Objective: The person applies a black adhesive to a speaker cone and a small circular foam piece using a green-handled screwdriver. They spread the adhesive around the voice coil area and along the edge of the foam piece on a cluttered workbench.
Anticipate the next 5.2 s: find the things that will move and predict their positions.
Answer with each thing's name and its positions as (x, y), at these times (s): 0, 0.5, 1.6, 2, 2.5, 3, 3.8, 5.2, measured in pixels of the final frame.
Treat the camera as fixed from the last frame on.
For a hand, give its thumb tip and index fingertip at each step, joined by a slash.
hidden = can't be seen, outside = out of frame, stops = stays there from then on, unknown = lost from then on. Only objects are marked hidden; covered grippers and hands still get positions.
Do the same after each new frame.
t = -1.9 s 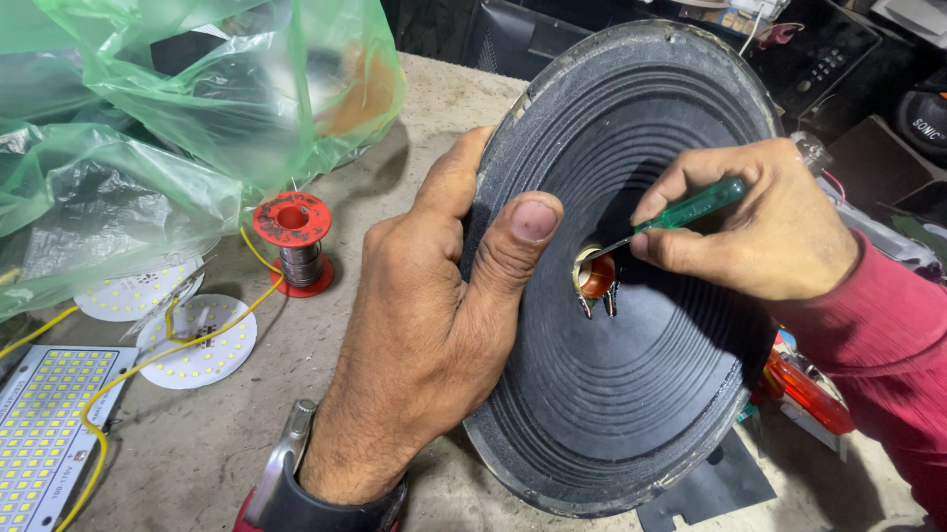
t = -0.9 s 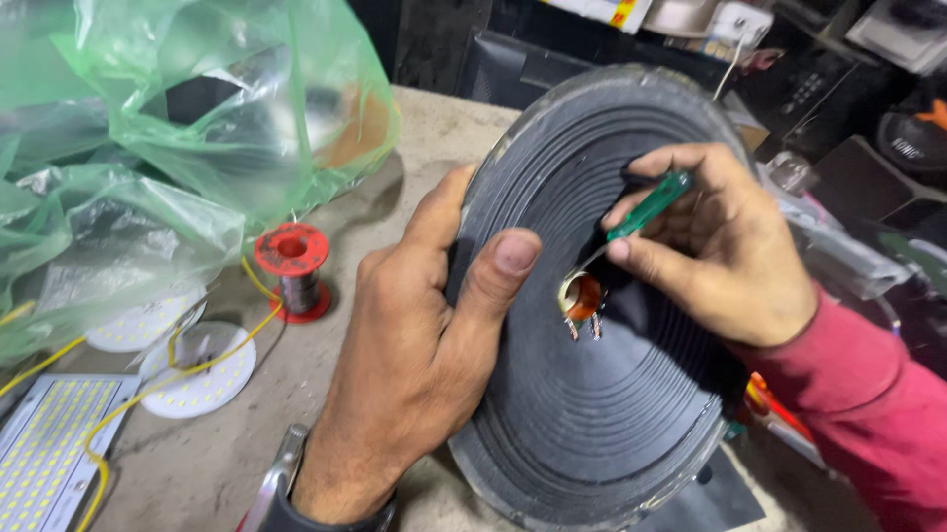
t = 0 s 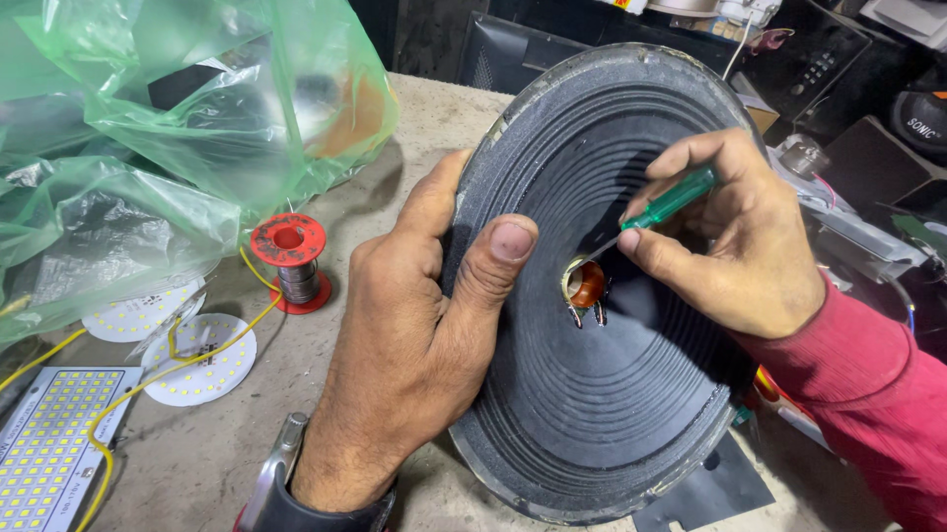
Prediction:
green-handled screwdriver: (648, 217) (632, 229) (624, 233) (626, 226) (658, 214) (667, 221) (678, 227) (827, 499)
right hand: (636, 239)/(662, 171) (616, 251)/(638, 188) (616, 253)/(631, 193) (614, 249)/(640, 180) (644, 228)/(682, 176) (657, 234)/(699, 184) (665, 241)/(688, 209) (838, 518)/(836, 488)

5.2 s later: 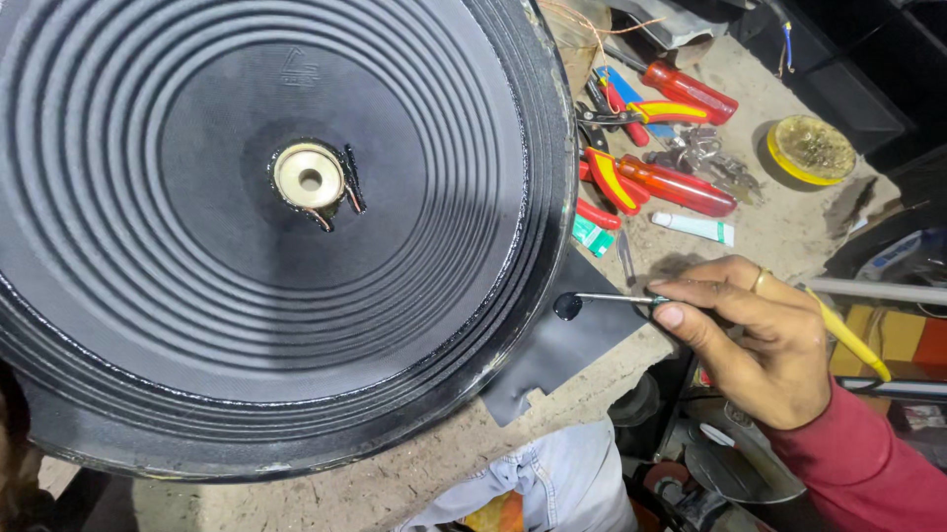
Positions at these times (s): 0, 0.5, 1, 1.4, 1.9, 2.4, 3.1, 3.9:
large black speaker cone: hidden hidden (139, 196) (168, 204) (123, 194) (46, 190) (126, 175) (105, 178)
green-handled screwdriver: (656, 300) (646, 300) (652, 266) (582, 74) (276, 56) (263, 76) (336, 114) (298, 110)
right hand: (666, 314)/(663, 285) (657, 313)/(646, 289) (685, 258)/(653, 269) (639, 90)/(604, 68) (295, 96)/(264, 23) (281, 106)/(256, 40) (371, 162)/(347, 106) (335, 156)/(310, 109)

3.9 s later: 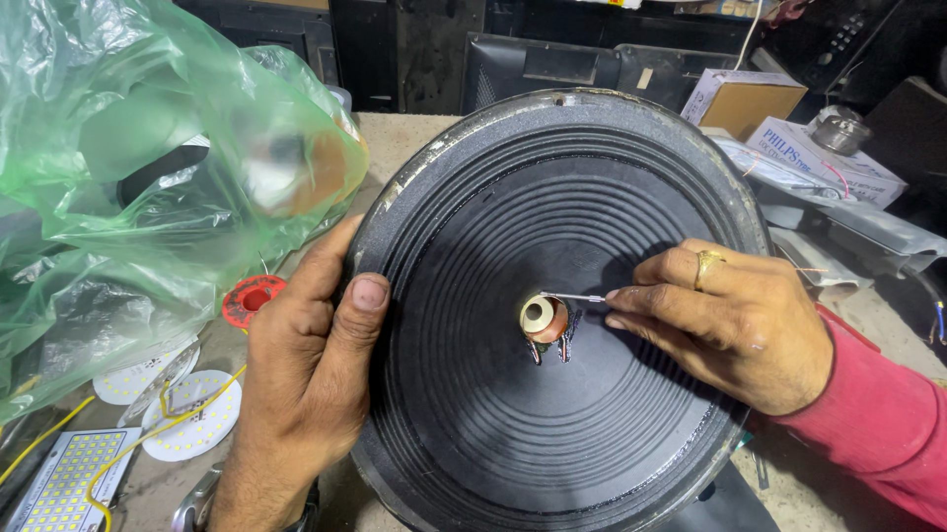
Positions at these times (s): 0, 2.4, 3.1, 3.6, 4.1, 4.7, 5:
large black speaker cone: (556, 315) hidden (535, 314) (544, 306) (538, 307) stops
green-handled screwdriver: (610, 300) (804, 527) (644, 289) (616, 286) (606, 300) (608, 320) (606, 306)
right hand: (617, 326)/(619, 302) (839, 529)/(810, 529) (671, 293)/(663, 284) (618, 300)/(631, 283) (607, 323)/(616, 298) (609, 348)/(618, 328) (608, 331)/(617, 312)

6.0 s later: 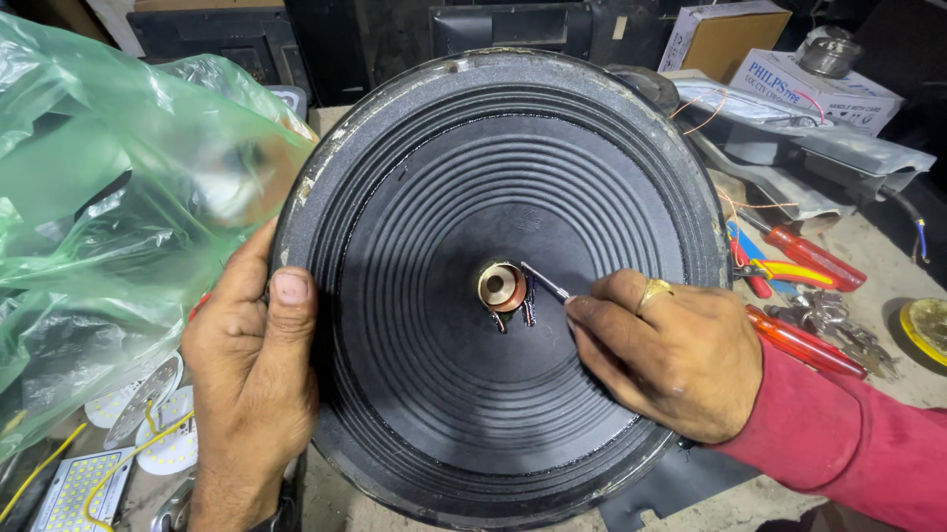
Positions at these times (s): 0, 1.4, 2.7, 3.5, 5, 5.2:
large black speaker cone: (500, 288) (446, 318) (428, 352) stops
green-handled screwdriver: (570, 299) (789, 505) (842, 502) (747, 492) (790, 496) (807, 514)
left hand: (299, 266)/(299, 211) (224, 309)/(251, 293) unknown
right hand: (578, 335)/(576, 312) (735, 506)/(709, 482) (828, 491)/(801, 472) outside/(537, 511) (768, 508)/(773, 471) outside/(797, 492)

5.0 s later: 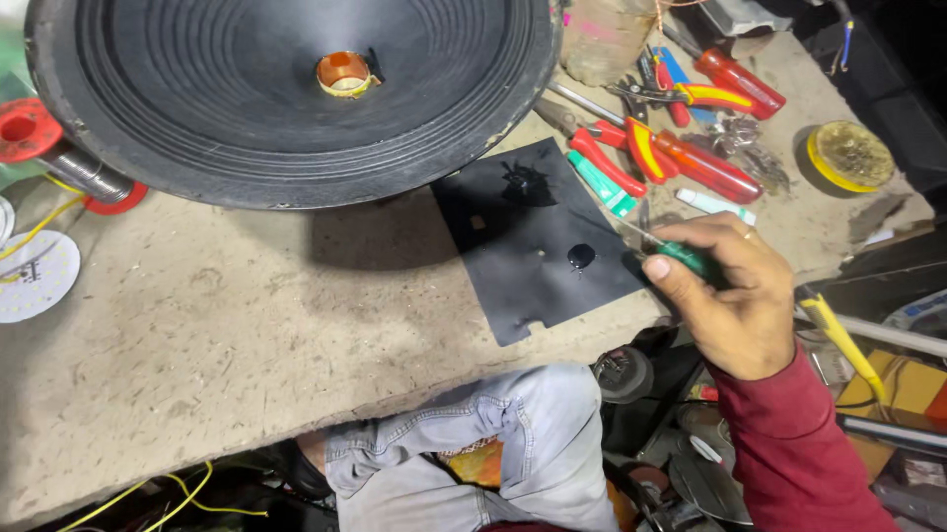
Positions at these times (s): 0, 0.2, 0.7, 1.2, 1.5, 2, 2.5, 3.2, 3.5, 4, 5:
green-handled screwdriver: (673, 253) (684, 263) (687, 261) (663, 267) (660, 274) (678, 260) (572, 412) (447, 446) (454, 443) (460, 442) (419, 496)
small black circular foam piece: hidden hidden (323, 304) (424, 285) (459, 266) (450, 382) (396, 510) outside outside (364, 526) (355, 516)
left hand: (220, 74)/(206, 63) (204, 174)/(203, 150) (318, 366)/(314, 333) (384, 349)/(422, 309) (403, 340)/(448, 290) (443, 360)/(429, 308) (382, 487)/(379, 460) (350, 512)/(349, 491) (351, 510)/(349, 485) (351, 506)/(343, 481) (344, 512)/(326, 492)
right hand: (655, 264)/(664, 235) (679, 280)/(680, 247) (683, 274)/(679, 246) (670, 281)/(657, 255) (669, 290)/(649, 265) (694, 263)/(672, 250) (591, 417)/(570, 392) (457, 453)/(440, 433) (461, 450)/(445, 430) (461, 457)/(450, 433) (417, 488)/(419, 495)

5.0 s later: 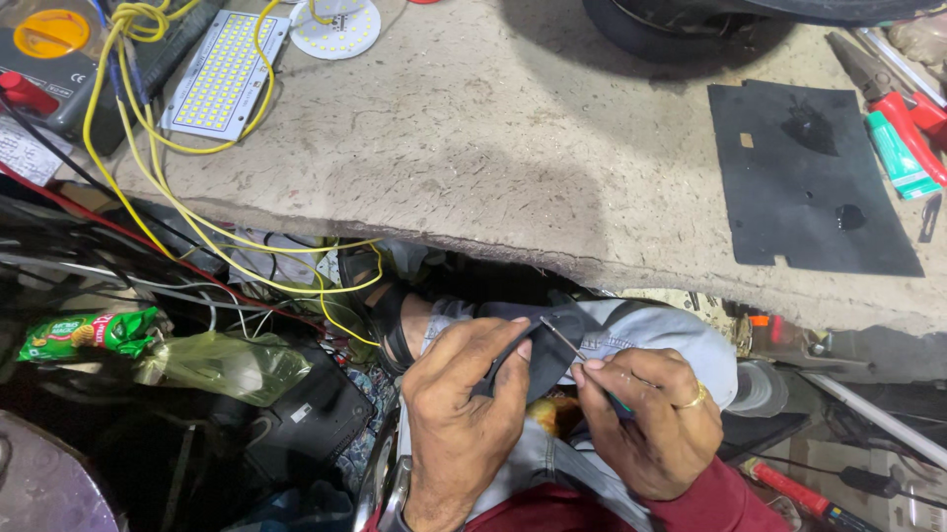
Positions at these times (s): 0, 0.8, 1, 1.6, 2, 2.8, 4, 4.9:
green-handled screwdriver: (589, 369) (597, 374) (592, 367) (585, 372) (583, 376) (591, 352) (559, 368) (574, 343)
small black circular foam piece: (536, 355) (534, 355) (535, 354) (546, 346) (532, 347) (531, 345) (511, 342) (512, 337)
left hand: (522, 349)/(519, 321) (519, 342)/(513, 316) (518, 341)/(511, 317) (520, 337)/(504, 325) (512, 343)/(495, 331) (510, 342)/(495, 330) (490, 341)/(472, 338) (488, 343)/(470, 337)
right hand: (579, 366)/(599, 365) (581, 359)/(603, 363) (575, 355)/(596, 358) (574, 374)/(591, 363) (570, 377)/(584, 363) (575, 356)/(591, 342) (548, 371)/(560, 353) (558, 345)/(574, 331)

